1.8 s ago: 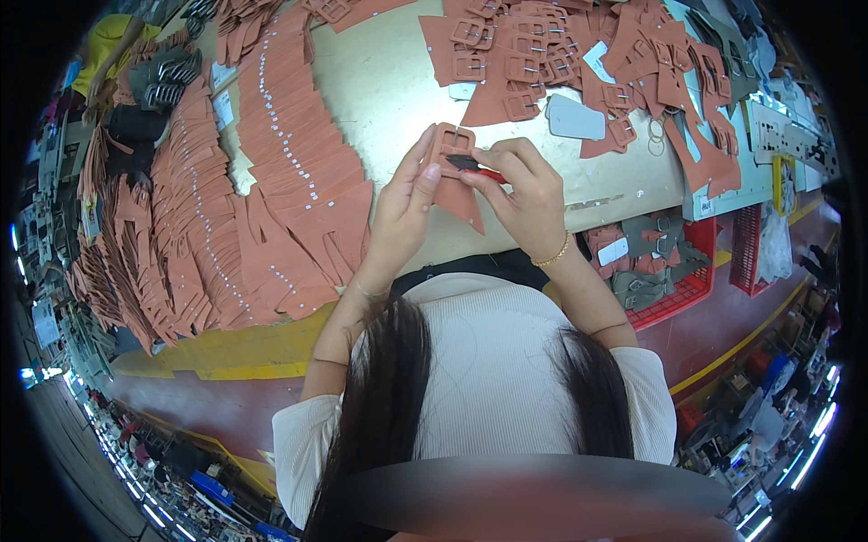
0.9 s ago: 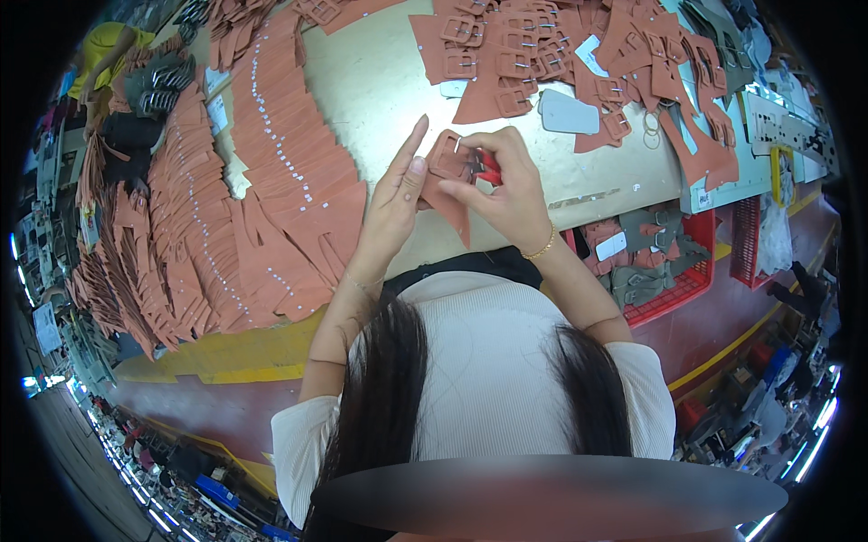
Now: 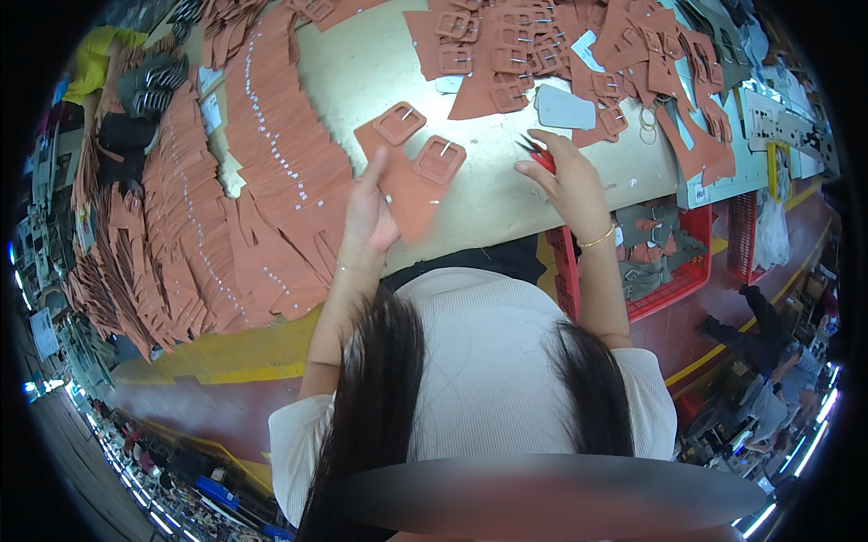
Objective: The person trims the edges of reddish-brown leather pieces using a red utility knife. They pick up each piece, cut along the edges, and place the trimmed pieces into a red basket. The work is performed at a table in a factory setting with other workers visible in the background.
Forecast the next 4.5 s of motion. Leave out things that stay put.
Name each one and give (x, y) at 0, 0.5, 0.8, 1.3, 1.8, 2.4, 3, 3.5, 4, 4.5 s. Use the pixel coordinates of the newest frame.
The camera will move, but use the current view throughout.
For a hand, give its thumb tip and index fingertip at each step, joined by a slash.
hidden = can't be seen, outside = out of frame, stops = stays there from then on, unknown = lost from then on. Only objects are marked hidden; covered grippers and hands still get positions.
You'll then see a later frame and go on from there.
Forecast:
red-handled thread snips: (540, 156) (465, 167) (467, 167) (470, 164) (471, 164) (461, 188) (507, 143) (485, 119) (510, 97) (545, 107)
reddish-brown leather piece with two buckles: (407, 172) (396, 158) (399, 158) (407, 161) (411, 162) (410, 161) (398, 152) (425, 174) (430, 187) (428, 174)
left hand: (391, 154)/(406, 136) (418, 171)/(375, 122) (422, 170)/(381, 126) (424, 165)/(412, 131) (429, 167)/(423, 134) (397, 161)/(409, 131) (396, 150)/(437, 134) (371, 150)/(388, 138) (421, 182)/(387, 115) (404, 164)/(405, 141)
right hand: (522, 163)/(532, 140) (458, 177)/(463, 148) (459, 177)/(465, 148) (459, 173)/(465, 144) (461, 172)/(467, 144) (432, 192)/(436, 192) (482, 156)/(498, 116) (439, 123)/(464, 138) (496, 115)/(504, 78) (526, 117)/(533, 109)

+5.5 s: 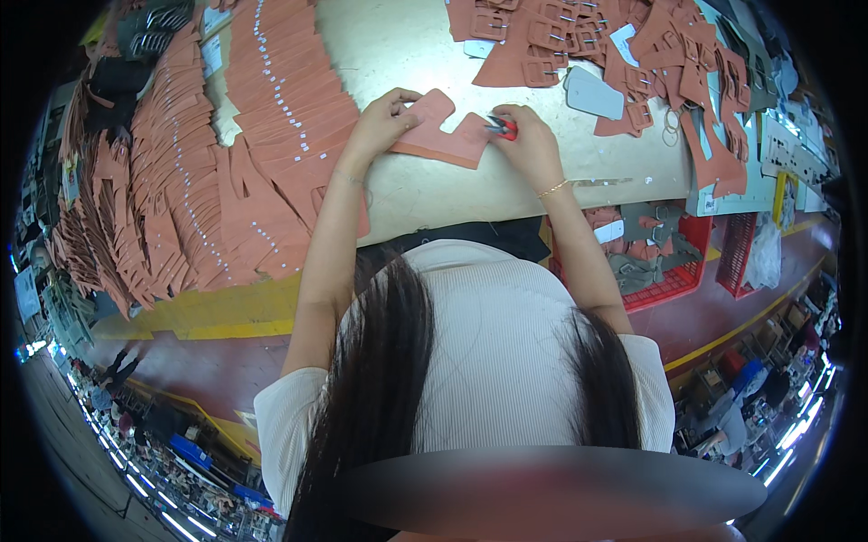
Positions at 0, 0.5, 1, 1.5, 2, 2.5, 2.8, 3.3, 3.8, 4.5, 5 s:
red-handled thread snips: (502, 129) (528, 102) (538, 94) (487, 128) (482, 134) (474, 129) (484, 126) (475, 130) (486, 139) (496, 139) (488, 136)
reddish-brown leather piece with two buckles: (442, 138) (455, 130) (403, 117) (372, 138) (366, 149) (380, 146) (382, 143) (375, 143) (377, 135) stops
left hand: (419, 119)/(419, 100) (367, 104)/(363, 94) (400, 126)/(427, 109) (390, 142)/(396, 99) (401, 159)/(401, 116) (400, 153)/(415, 133) (393, 143)/(409, 124) (391, 144)/(413, 129) (405, 153)/(427, 132) (362, 130)/(391, 106) (361, 130)/(388, 101)
right hand: (489, 133)/(498, 115) (493, 104)/(501, 110) (484, 98)/(490, 90) (469, 147)/(484, 92) (468, 152)/(479, 103) (454, 149)/(458, 102) (468, 140)/(482, 98) (454, 146)/(474, 100) (492, 98)/(475, 94) (465, 157)/(493, 105) (459, 154)/(487, 103)

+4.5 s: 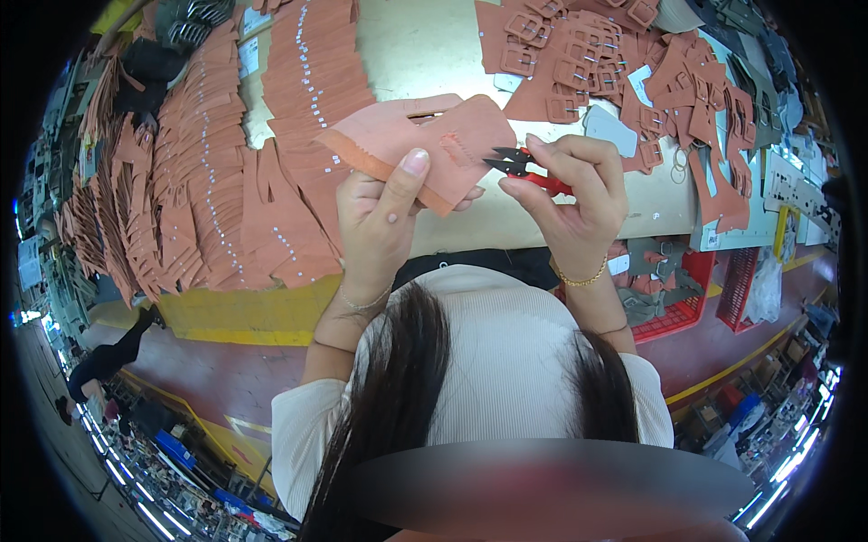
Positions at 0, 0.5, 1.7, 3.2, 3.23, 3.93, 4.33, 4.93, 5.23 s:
red-handled thread snips: (529, 169) (522, 167) (560, 151) (548, 131) (547, 133) (557, 155) (554, 155) (540, 158) (537, 154)
reddish-brown leather piece with two buckles: (420, 145) (425, 155) (436, 148) (374, 146) (376, 146) (409, 142) (445, 162) (448, 170) (448, 170)
left hand: (413, 148)/(437, 130) (414, 149)/(434, 125) (411, 151)/(427, 123) (464, 140)/(477, 130) (467, 141)/(477, 129) (445, 128)/(458, 114) (483, 177)/(492, 188) (262, 89)/(257, 77) (265, 78)/(265, 58)
right hand: (499, 184)/(529, 139) (494, 180)/(524, 137) (534, 166)/(555, 128) (503, 139)/(535, 112) (504, 139)/(540, 110) (518, 156)/(524, 159) (525, 158)/(529, 157) (500, 155)/(515, 156) (498, 148)/(513, 151)

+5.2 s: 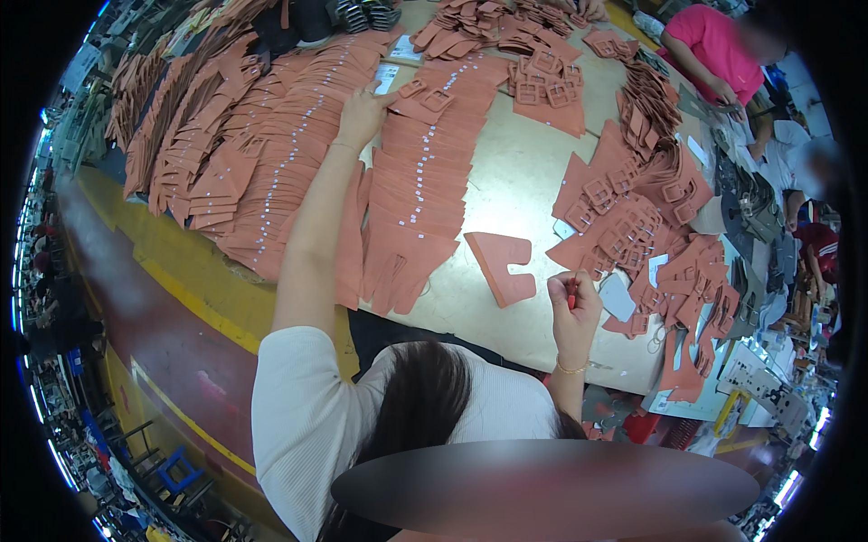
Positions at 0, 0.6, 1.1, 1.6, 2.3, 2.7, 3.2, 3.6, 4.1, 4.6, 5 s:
red-handled thread snips: (571, 295) (557, 294) (558, 299) (564, 289) (588, 260) (584, 266) (573, 285) (577, 285) (573, 287) (569, 289) (556, 285)
reddish-brown leather piece with two buckles: (419, 102) (483, 137) (528, 199) (537, 227) (558, 267) (548, 268) (534, 258) (531, 252) (527, 250) (522, 245) (501, 241)
left hand: (385, 106)/(396, 90) (443, 146)/(465, 105) (487, 241)/(508, 176) (501, 248)/(525, 237) (457, 211)/(488, 188) (509, 244)/(528, 229) (494, 212)/(527, 208) (468, 186)/(522, 196) (469, 189)/(522, 197) (471, 194)/(523, 201) (476, 216)/(512, 211)
right hand: (547, 279)/(555, 286) (535, 280)/(543, 284) (530, 286)/(537, 291) (581, 263)/(548, 246) (601, 259)/(575, 232) (596, 264)/(565, 239) (603, 257)/(576, 246) (606, 262)/(580, 251) (603, 261)/(578, 252) (600, 263)/(577, 256) (582, 259)/(563, 254)

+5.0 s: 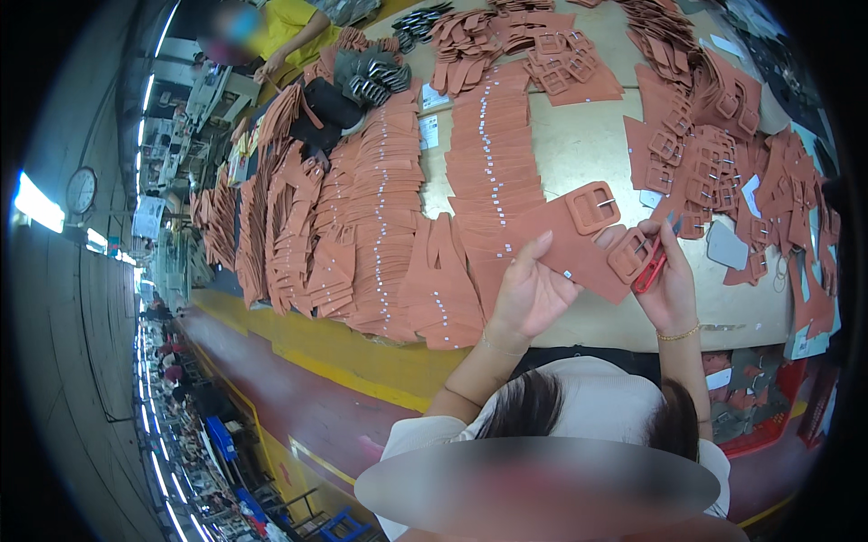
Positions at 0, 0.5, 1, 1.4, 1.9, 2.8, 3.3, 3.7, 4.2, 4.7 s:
red-handled thread snips: (652, 263) (630, 250) (622, 247) (628, 247) (633, 250) (633, 253) (638, 263) (643, 253) (626, 263) (619, 265)
reddish-brown leather piece with two buckles: (574, 245) (553, 240) (545, 239) (532, 235) (535, 234) (537, 237) (559, 248) (594, 261) (577, 255) (582, 261)
right hand: (668, 225)/(647, 229) (640, 215)/(616, 220) (631, 213)/(608, 218) (636, 218)/(612, 221) (642, 216)/(612, 217) (635, 221)/(610, 221) (607, 266)/(603, 243) (611, 253)/(612, 240) (607, 263)/(612, 236) (601, 261)/(606, 243)

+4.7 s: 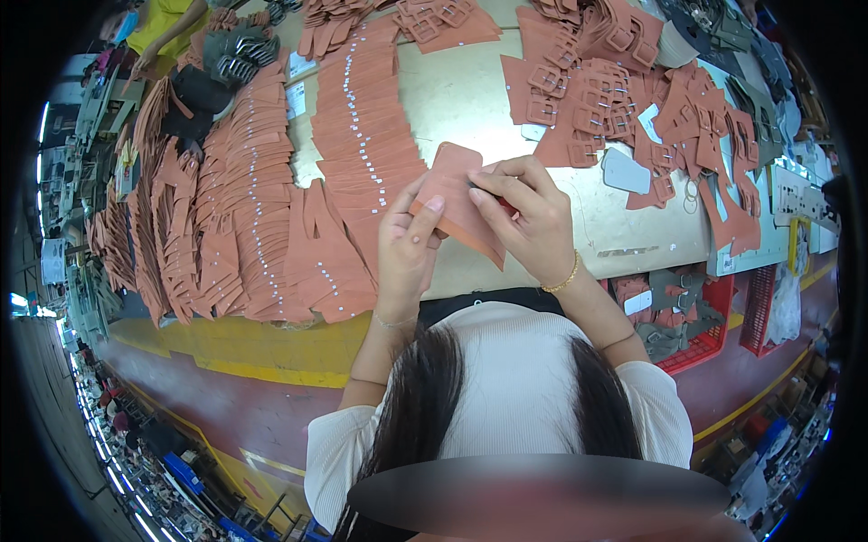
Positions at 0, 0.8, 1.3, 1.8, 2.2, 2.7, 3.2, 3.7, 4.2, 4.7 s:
red-handled thread snips: (498, 198) (485, 197) (488, 193) (486, 186) (481, 188) (481, 188) (492, 183) (487, 185) (497, 189) (484, 194)
reddish-brown leather piece with two buckles: (457, 201) (456, 193) (460, 185) (458, 189) (451, 187) (453, 184) (445, 189) (445, 185) (466, 188) (439, 193)
left hand: (437, 199)/(438, 171) (448, 205)/(446, 177) (453, 205)/(449, 178) (442, 199)/(443, 175) (428, 194)/(436, 171) (440, 202)/(437, 177) (416, 190)/(424, 172) (425, 199)/(426, 177) (450, 206)/(446, 186) (414, 188)/(423, 176)

